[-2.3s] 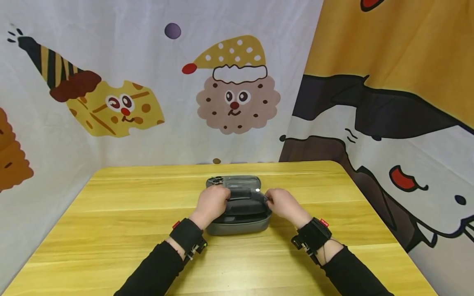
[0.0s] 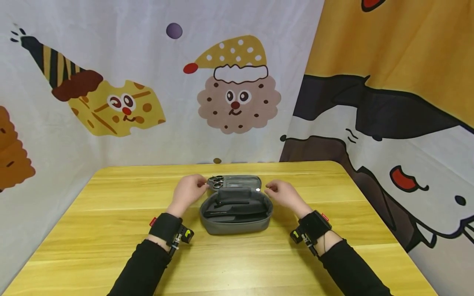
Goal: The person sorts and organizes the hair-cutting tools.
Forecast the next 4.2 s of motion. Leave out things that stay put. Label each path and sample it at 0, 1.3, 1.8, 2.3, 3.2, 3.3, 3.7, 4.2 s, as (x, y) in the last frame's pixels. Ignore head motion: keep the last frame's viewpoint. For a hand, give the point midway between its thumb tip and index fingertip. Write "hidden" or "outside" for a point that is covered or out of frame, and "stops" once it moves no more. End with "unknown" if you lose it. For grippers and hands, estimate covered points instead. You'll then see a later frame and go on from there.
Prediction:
gray zippered tool case: (236, 209) (236, 209) (236, 208) (236, 208) (236, 200) stops
left hand: (208, 184) (209, 185) (210, 186) (210, 185) (207, 176) (207, 175) (208, 175) (207, 179)
right hand: (268, 189) (263, 185) (261, 185) (260, 184) (263, 174) stops

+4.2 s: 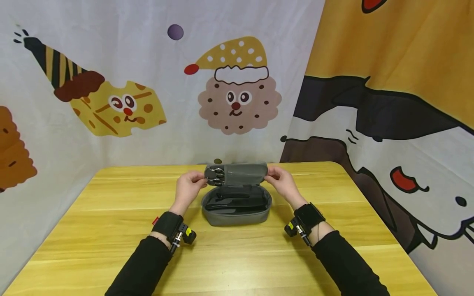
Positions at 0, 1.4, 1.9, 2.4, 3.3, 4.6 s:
left hand: (207, 179) (208, 193) (209, 195) (208, 195) (211, 196) (206, 200)
right hand: (266, 175) (267, 191) (267, 194) (266, 194) (266, 187) (265, 194)

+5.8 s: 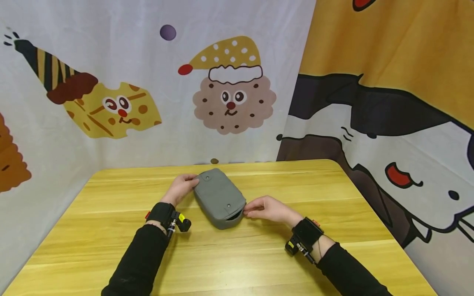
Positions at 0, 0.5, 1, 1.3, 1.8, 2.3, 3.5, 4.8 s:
left hand: (199, 178) (199, 177) (199, 176) (205, 181) (204, 191) (205, 194) (204, 195) (204, 185)
right hand: (246, 215) (244, 218) (250, 210) (251, 204) (248, 203) (245, 206) (247, 207) (250, 203)

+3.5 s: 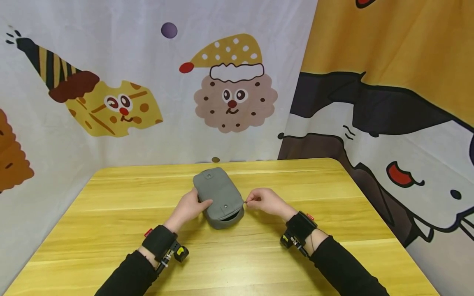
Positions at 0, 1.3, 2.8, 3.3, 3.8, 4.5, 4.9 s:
left hand: (206, 193) (205, 183) (222, 201) (223, 200) (227, 200) (230, 200) (231, 201)
right hand: (248, 205) (251, 201) (251, 201) (251, 201) (255, 199) (259, 200) (261, 199)

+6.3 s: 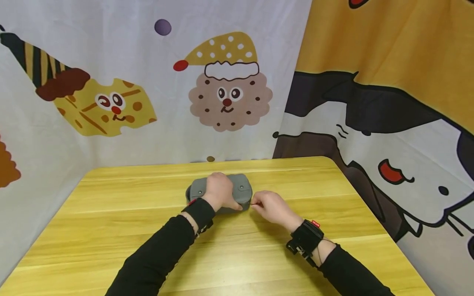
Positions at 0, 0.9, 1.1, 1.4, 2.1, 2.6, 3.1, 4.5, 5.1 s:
left hand: (232, 201) (233, 195) (232, 192) (215, 193) (203, 199) (208, 200) (217, 197) (216, 193) (217, 191)
right hand: (253, 208) (248, 209) (248, 209) (248, 208) (248, 209) (248, 209) (248, 209) (236, 206) (228, 209)

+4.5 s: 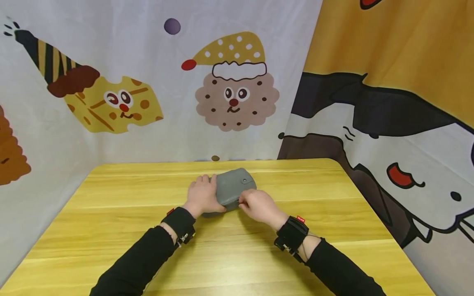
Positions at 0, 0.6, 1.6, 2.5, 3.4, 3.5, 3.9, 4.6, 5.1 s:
right hand: (241, 206) (233, 208) (234, 208) (241, 192) (234, 193) stops

